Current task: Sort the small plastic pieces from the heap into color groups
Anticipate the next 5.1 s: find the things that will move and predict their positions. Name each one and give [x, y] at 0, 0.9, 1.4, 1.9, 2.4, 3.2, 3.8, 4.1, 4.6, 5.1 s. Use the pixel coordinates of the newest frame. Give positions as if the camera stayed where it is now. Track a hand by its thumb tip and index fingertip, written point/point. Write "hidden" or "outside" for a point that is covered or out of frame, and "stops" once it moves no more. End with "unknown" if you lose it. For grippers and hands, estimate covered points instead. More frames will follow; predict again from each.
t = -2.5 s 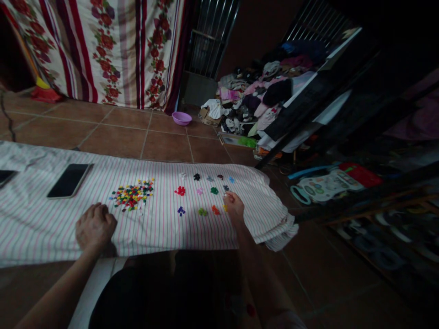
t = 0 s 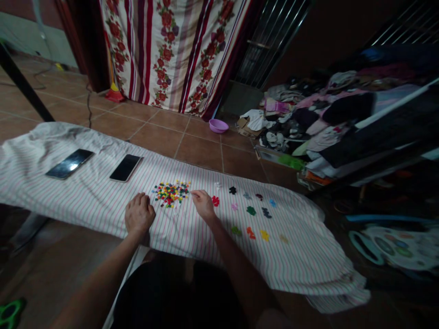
small yellow plastic piece: hidden [186, 195] [193, 202] [225, 221] [254, 233] [266, 234] [264, 233] [263, 232] [263, 231] hidden
right hand: [197, 196]/[191, 193] [188, 199]/[185, 196] [194, 205]/[191, 203] [228, 225]/[223, 222] [259, 235]/[254, 231] [270, 237]/[265, 231] [262, 233]/[261, 228] [263, 233]/[260, 231] [265, 235]/[262, 229] [261, 235]/[259, 230]

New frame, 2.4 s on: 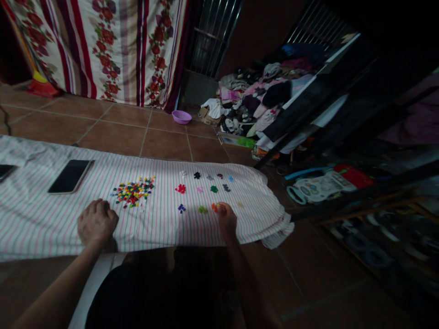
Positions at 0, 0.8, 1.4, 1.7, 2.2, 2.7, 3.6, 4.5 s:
small yellow plastic piece: [217, 207] [227, 205] [226, 204] [225, 204] [225, 203] hidden hidden hidden
right hand: [220, 207]/[218, 205] [230, 206]/[227, 203] [224, 205]/[224, 201] [225, 204]/[223, 204] [226, 205]/[224, 202] [223, 206]/[222, 203] [207, 195]/[202, 193] [121, 195]/[117, 195]

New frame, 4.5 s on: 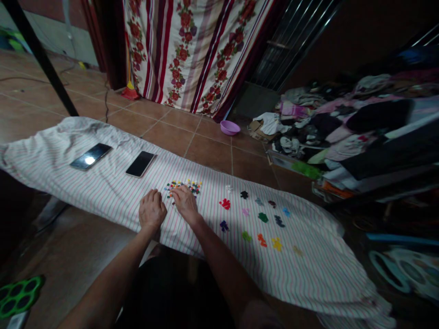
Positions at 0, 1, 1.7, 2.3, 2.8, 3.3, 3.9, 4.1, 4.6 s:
small light blue plastic piece: hidden [181, 188] [215, 198] [278, 213] [291, 218] [291, 217] [291, 216] hidden hidden
right hand: [173, 193]/[169, 192] [182, 192]/[179, 190] [215, 201]/[212, 199] [279, 217]/[276, 213] [295, 223]/[291, 218] unknown

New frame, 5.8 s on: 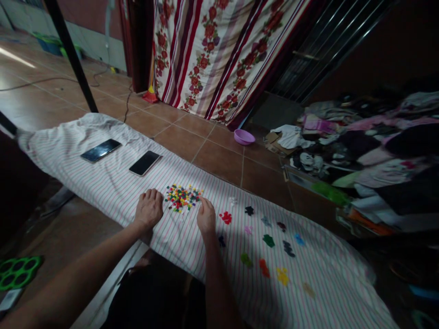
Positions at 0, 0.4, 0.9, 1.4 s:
left hand: [161, 200]/[160, 200] [168, 205]/[163, 190] [180, 207]/[179, 190] [194, 198]/[192, 185]
right hand: [203, 206]/[198, 197] [194, 205]/[188, 193] [197, 205]/[188, 197] [208, 204]/[201, 195]

